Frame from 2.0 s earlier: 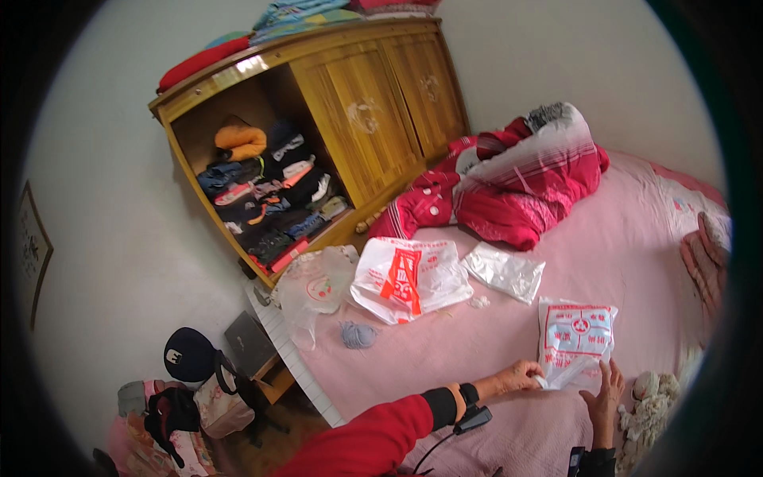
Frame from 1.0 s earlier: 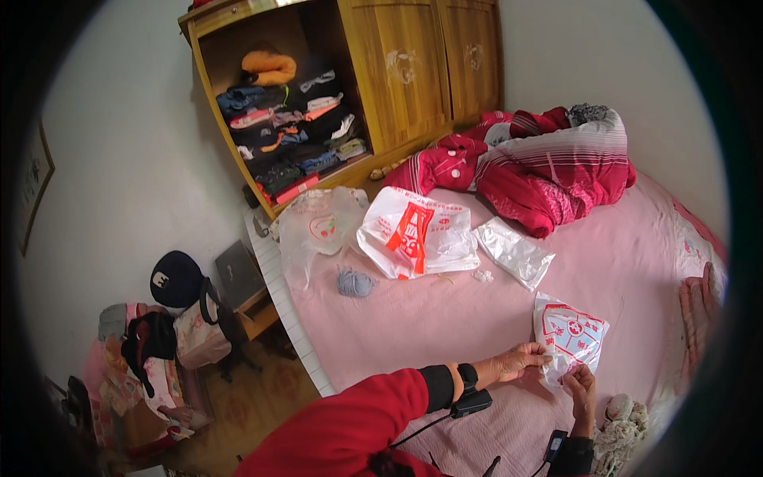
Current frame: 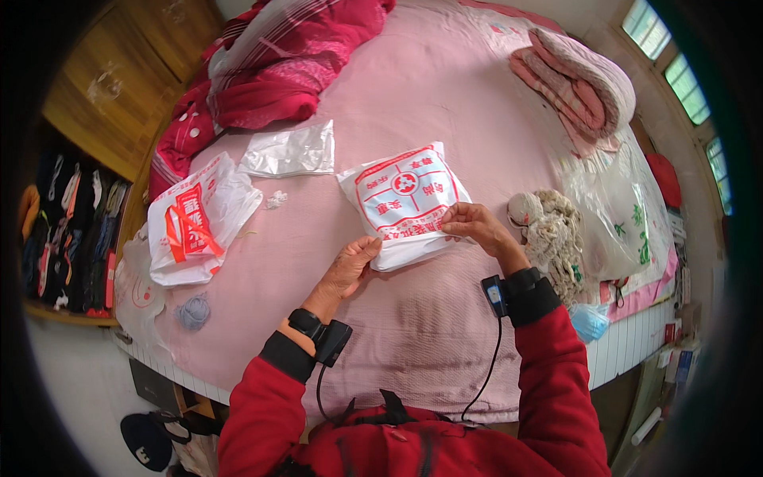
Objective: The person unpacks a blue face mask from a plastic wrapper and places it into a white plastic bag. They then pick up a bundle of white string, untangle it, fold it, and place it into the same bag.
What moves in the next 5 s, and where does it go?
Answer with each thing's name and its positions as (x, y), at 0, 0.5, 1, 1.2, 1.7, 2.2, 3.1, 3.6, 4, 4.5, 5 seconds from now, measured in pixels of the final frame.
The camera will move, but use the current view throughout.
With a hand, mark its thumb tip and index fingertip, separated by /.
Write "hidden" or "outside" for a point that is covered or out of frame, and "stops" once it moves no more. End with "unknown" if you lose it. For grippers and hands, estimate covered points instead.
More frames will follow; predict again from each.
white plastic bag with red shield print: (407, 203) (414, 208) (409, 203) (409, 204) (412, 209) (410, 213) (419, 147) (483, 121) (462, 137) (437, 177) (473, 185)
left hand: (379, 238)/(387, 248) (388, 254)/(375, 217) (369, 251)/(390, 226) (365, 259)/(390, 229) (376, 278)/(362, 218) (363, 249)/(362, 208) (376, 179)/(378, 163) (464, 142)/(462, 131) (431, 125)/(426, 118) (386, 183)/(388, 164) (422, 237)/(419, 228)
right hand: (444, 227)/(445, 222) (467, 246)/(480, 222) (484, 224)/(482, 221) (477, 227)/(480, 214) (482, 227)/(485, 210) (487, 276)/(490, 258) (665, 368)/(668, 358) (650, 328)/(649, 319) (627, 287)/(625, 273) (604, 261)/(611, 244) (634, 259)/(636, 251)

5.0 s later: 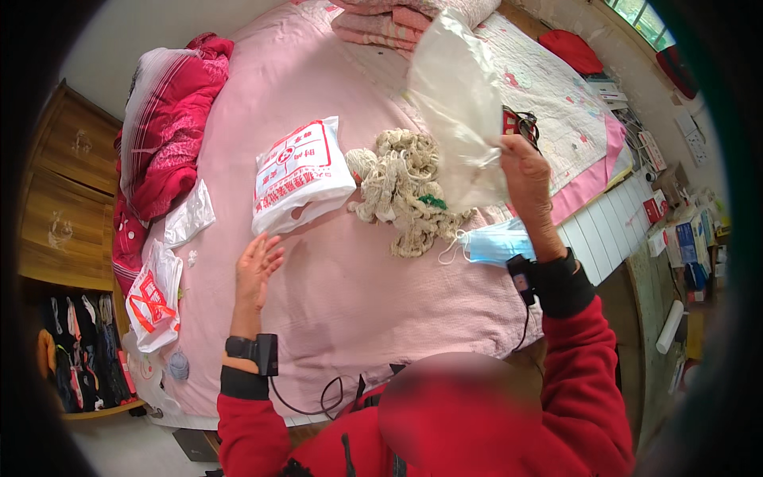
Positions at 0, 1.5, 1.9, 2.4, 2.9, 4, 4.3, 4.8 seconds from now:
clear plastic bag with green print: (459, 107) (307, 318) (313, 318) (309, 308) (266, 300) (260, 284) (271, 273) (270, 279)
left hand: (260, 243)/(267, 235) (216, 327)/(216, 304) (263, 297)/(264, 277) (274, 339)/(270, 315) (236, 340)/(242, 340) (230, 310)/(236, 305) (249, 307)/(255, 301) (252, 300)/(258, 296)
right hand: (496, 150)/(493, 139) (356, 298)/(348, 296) (396, 325)/(405, 293) (351, 317)/(356, 313) (318, 261)/(324, 265) (272, 326)/(276, 291) (288, 306)/(289, 287) (288, 304)/(275, 288)

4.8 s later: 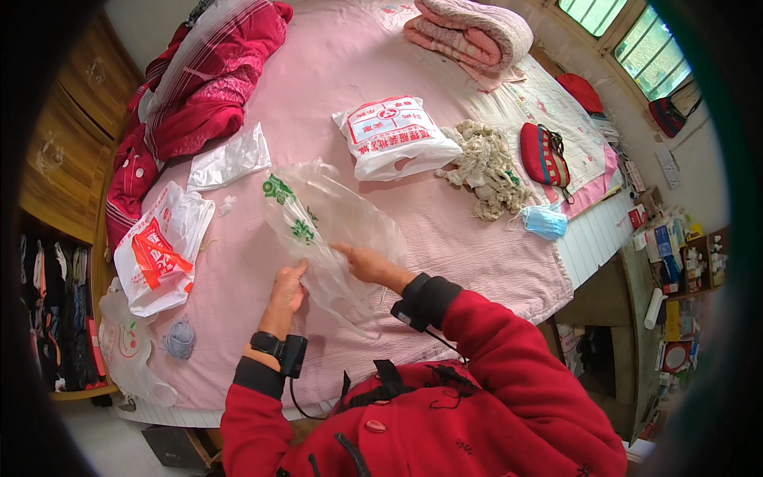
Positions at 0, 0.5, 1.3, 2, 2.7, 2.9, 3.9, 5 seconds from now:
clear plastic bag with green print: (331, 236) (301, 209) (317, 201) (312, 200) (312, 203) (310, 204) (294, 203) (294, 203)
blue-grey yarn ball: (179, 339) (179, 339) (179, 339) (179, 339) (179, 339) (179, 339) (179, 339) (190, 359)
left hand: (306, 258)/(309, 256) (253, 251)/(254, 246) (301, 227)/(290, 197) (305, 241)/(294, 213) (297, 252)/(289, 223) (296, 251)/(284, 221) (187, 313)/(181, 312) (272, 253)/(275, 251)
right hand: (348, 265)/(334, 248) (394, 209)/(383, 195) (355, 179)/(361, 163) (356, 139)/(359, 143) (371, 227)/(341, 205) (377, 217)/(350, 193) (366, 221)/(341, 197) (381, 260)/(363, 234)

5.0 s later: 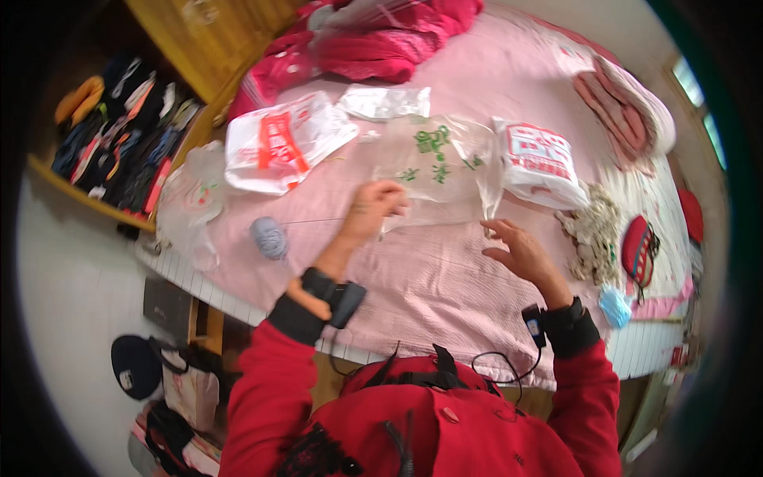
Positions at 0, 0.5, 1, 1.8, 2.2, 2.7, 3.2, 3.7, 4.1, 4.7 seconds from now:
blue-grey yarn ball: (269, 237) (294, 251) (303, 296) (478, 261) (616, 279) (651, 239) (655, 247) stops
long white cord: hidden hidden hidden hidden hidden hidden hidden (562, 265) (570, 273) (639, 227)
left hand: (400, 196)/(403, 196) (456, 237)/(456, 233) (425, 264)/(424, 241) (467, 271)/(486, 249) (605, 286)/(632, 268) (537, 282)/(536, 253) (523, 283)/(518, 281) (544, 256)/(540, 241) (568, 245)/(577, 222) (627, 258)/(631, 231)
right hand: (487, 254)/(485, 225) (454, 254)/(451, 232) (464, 260)/(458, 261) (523, 279)/(518, 275) (607, 285)/(613, 253) (657, 246)/(659, 235) (612, 238)/(620, 217) (563, 288)/(558, 283) (563, 304)/(561, 299) (658, 235)/(651, 233)

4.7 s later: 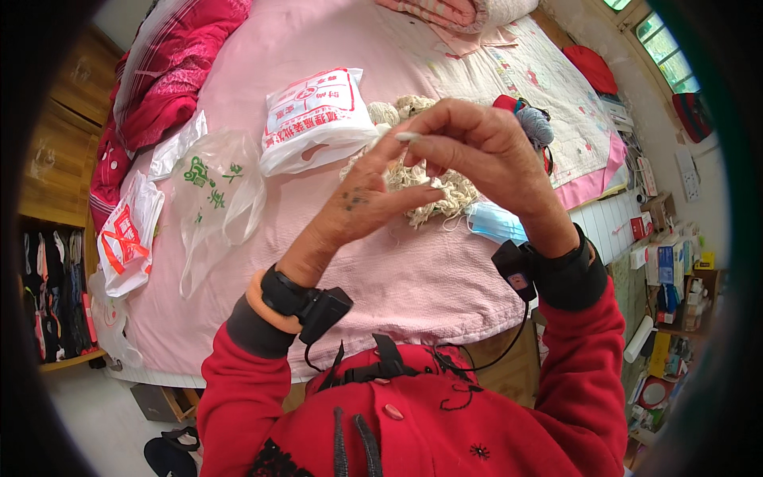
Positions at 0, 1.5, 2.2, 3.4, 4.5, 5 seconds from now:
long white cord: (408, 137) (374, 220) (328, 239) (329, 261) (284, 203) (256, 247)
left hand: (423, 187)/(423, 142) (196, 277)/(196, 283) (264, 262)/(268, 264) (341, 226)/(344, 194) (130, 241)/(146, 231) (100, 274)/(116, 262)
right hand: (428, 138)/(419, 140) (564, 175)/(561, 181) (414, 176)/(414, 168) (313, 229)/(312, 217) (539, 124)/(530, 117) (424, 204)/(425, 202)

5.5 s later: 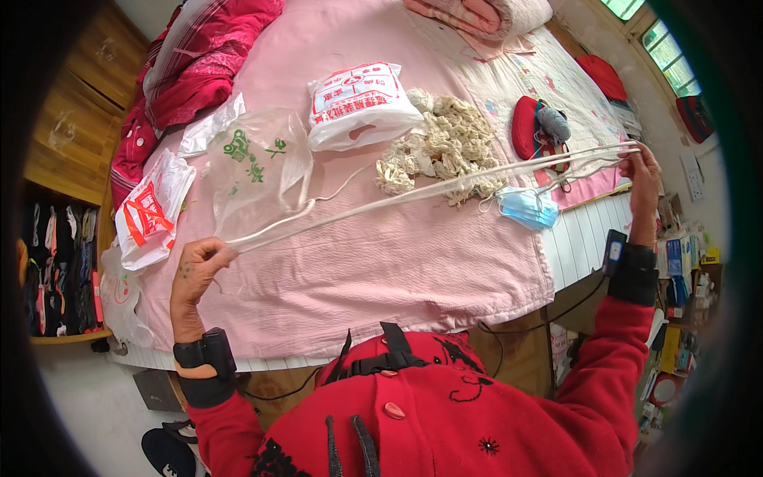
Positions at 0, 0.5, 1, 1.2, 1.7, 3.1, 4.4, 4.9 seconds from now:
long white cord: (423, 193) (467, 192) (410, 223) (467, 216) (421, 236) (472, 241) (474, 239) (457, 234)
left hand: (232, 255)/(232, 257) (262, 256)/(262, 265) (383, 235)/(380, 251) (399, 238)/(390, 257) (396, 243)/(383, 261) (360, 195)/(354, 189) (369, 237)/(377, 234) (286, 205)/(291, 202)
right hand: (632, 147)/(625, 140) (680, 144)/(675, 137) (436, 224)/(424, 187) (391, 251)/(378, 224) (441, 231)/(434, 228) (397, 228)/(398, 224) (373, 226)/(369, 227) (351, 261)/(346, 270)

